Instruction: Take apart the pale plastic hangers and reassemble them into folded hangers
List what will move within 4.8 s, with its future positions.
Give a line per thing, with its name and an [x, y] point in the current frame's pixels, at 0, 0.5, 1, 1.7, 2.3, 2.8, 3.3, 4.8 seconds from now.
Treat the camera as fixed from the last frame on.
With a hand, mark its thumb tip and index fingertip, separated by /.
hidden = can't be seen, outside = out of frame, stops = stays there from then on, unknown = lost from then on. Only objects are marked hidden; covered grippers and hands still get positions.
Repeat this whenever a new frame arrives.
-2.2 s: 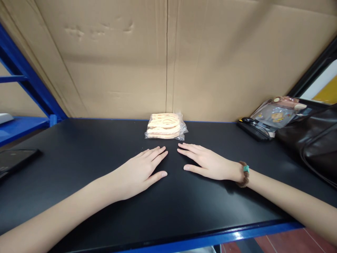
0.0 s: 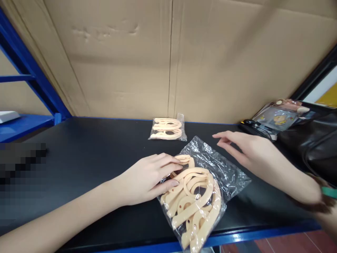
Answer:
clear plastic bag: [203, 190] [197, 185] [195, 192] [186, 190] [182, 167] [159, 174] hidden [232, 131]
bunch of pale folded hangers: [193, 199] [193, 189] [186, 195] [181, 189] [180, 165] [183, 168] [184, 169] [188, 170]
left hand: [178, 183]/[185, 170] [192, 247]/[212, 212] [166, 214]/[170, 174] [174, 176]/[161, 161] [166, 148]/[171, 147] [142, 159]/[145, 151] unknown
right hand: [220, 148]/[212, 142] [201, 164]/[202, 168] [208, 152]/[209, 147] [199, 176]/[185, 160] [192, 152]/[186, 137] [195, 152]/[189, 142] [188, 151]/[187, 143] [237, 122]/[235, 121]

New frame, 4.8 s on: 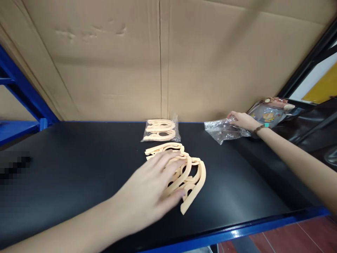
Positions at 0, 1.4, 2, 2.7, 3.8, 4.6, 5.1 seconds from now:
clear plastic bag: [224, 130] [222, 123] [222, 123] [222, 123] hidden hidden hidden
bunch of pale folded hangers: [182, 172] [147, 181] [147, 181] [147, 181] [148, 186] [138, 195] [138, 195]
clear plastic bag: [162, 131] [171, 127] [173, 125] [136, 104] [226, 125] stops
bunch of pale folded hangers: [160, 130] [168, 127] [171, 124] [181, 137] [176, 162] stops
pale plastic folding hanger: hidden hidden hidden hidden hidden [169, 140] [170, 127]
right hand: [229, 121]/[227, 120] [181, 125]/[178, 125] [177, 124]/[176, 121] [186, 132]/[184, 132] [190, 122]/[187, 123] [170, 138]/[172, 138] [167, 113]/[166, 114]

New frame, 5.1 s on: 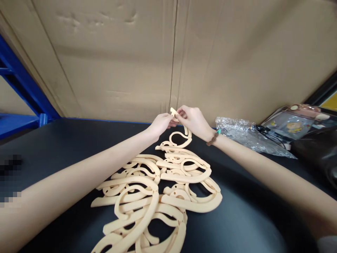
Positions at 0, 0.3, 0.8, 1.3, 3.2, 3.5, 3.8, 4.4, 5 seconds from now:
pale plastic folding hanger: [180, 132] [197, 128] [208, 140] hidden [176, 115] [175, 115] [186, 117] [210, 132] [183, 122]
pale plastic hanger hook: [176, 139] [188, 128] [201, 142] hidden [164, 127] [159, 132] [164, 132] [167, 128] [179, 138]
pale plastic hanger end piece: hidden [168, 108] [167, 128] hidden hidden hidden hidden [131, 132] [131, 132]
left hand: [176, 118]/[178, 121] [170, 104]/[170, 109] [173, 121]/[173, 127] [157, 118]/[155, 118] [174, 114]/[178, 113] [171, 120]/[172, 126] [172, 115]/[174, 126] [177, 120]/[176, 127] [180, 126]/[181, 131]
right hand: [177, 115]/[175, 116] [180, 101]/[178, 103] [178, 119]/[179, 126] unknown

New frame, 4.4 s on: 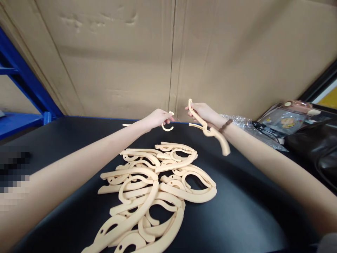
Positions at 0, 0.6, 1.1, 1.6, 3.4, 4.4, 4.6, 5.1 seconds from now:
pale plastic folding hanger: [206, 128] [181, 118] [177, 123] [210, 128] [203, 127] hidden hidden hidden
pale plastic folding hanger: hidden hidden hidden hidden hidden [169, 121] [166, 125] [161, 125]
pale plastic hanger hook: [166, 124] [179, 133] stops
pale plastic hanger hook: hidden hidden hidden hidden hidden [179, 130] [176, 137] [164, 134]
left hand: [175, 116]/[175, 123] [178, 122]/[179, 126] [180, 122]/[179, 126] [154, 121]/[154, 119] [149, 117]/[145, 121] [181, 123]/[176, 124] [181, 129]/[168, 127] [186, 124]/[165, 119]
right hand: [188, 103]/[187, 109] [192, 112]/[191, 108] [182, 121]/[180, 124] [183, 130]/[183, 132] unknown

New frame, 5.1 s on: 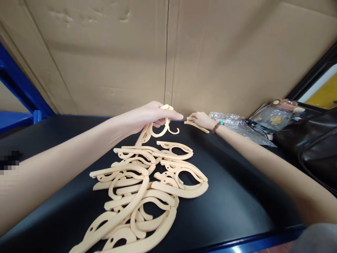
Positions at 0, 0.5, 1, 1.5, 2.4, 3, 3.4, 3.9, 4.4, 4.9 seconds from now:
pale plastic folding hanger: [155, 121] [179, 111] [188, 117] [194, 128] [170, 119] [179, 112] [192, 120] [200, 124] hidden hidden
pale plastic folding hanger: [176, 149] [176, 149] [176, 149] [176, 149] [176, 149] [176, 149] [176, 149] [177, 149] [179, 139] [200, 143]
pale plastic hanger hook: [160, 130] [167, 120] [167, 118] [167, 123] [164, 124] stops
pale plastic hanger hook: hidden hidden hidden hidden hidden hidden hidden hidden [175, 142] [186, 146]
left hand: [180, 120]/[160, 116] [173, 108]/[173, 107] [173, 107]/[174, 115] [174, 105]/[176, 116] [168, 122]/[166, 125] [160, 113]/[158, 121] [146, 118]/[148, 112] [167, 143]/[157, 146] [171, 120]/[174, 126] [169, 115]/[167, 120]
right hand: [190, 116]/[187, 118] [177, 103]/[175, 114] [181, 107]/[177, 111] [196, 97]/[193, 92] [173, 117]/[171, 125] [178, 114]/[178, 117] [188, 121]/[187, 118] [172, 141]/[174, 142] [178, 122]/[176, 121] [177, 115]/[173, 116]

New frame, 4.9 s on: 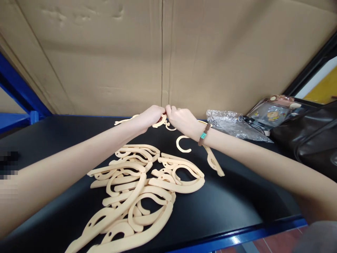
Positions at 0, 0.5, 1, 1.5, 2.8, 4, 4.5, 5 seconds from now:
pale plastic folding hanger: [196, 141] [199, 141] [210, 128] [175, 113] [168, 125] [194, 124] [177, 119] [172, 125]
pale plastic hanger hook: [182, 144] [196, 142] [234, 124] [184, 124] [161, 129] [162, 129] hidden hidden
left hand: [165, 113]/[162, 119] [172, 118]/[172, 125] [146, 111]/[144, 113] [177, 112]/[180, 117] [169, 112]/[173, 102] [171, 120]/[170, 123] [176, 124]/[177, 128] [177, 127]/[169, 132]
right hand: [173, 114]/[169, 115] [181, 121]/[176, 121] [196, 97]/[189, 96] [207, 90]/[203, 80] [174, 112]/[165, 124] [186, 106]/[180, 107] [203, 106]/[189, 98] [181, 125]/[177, 128]

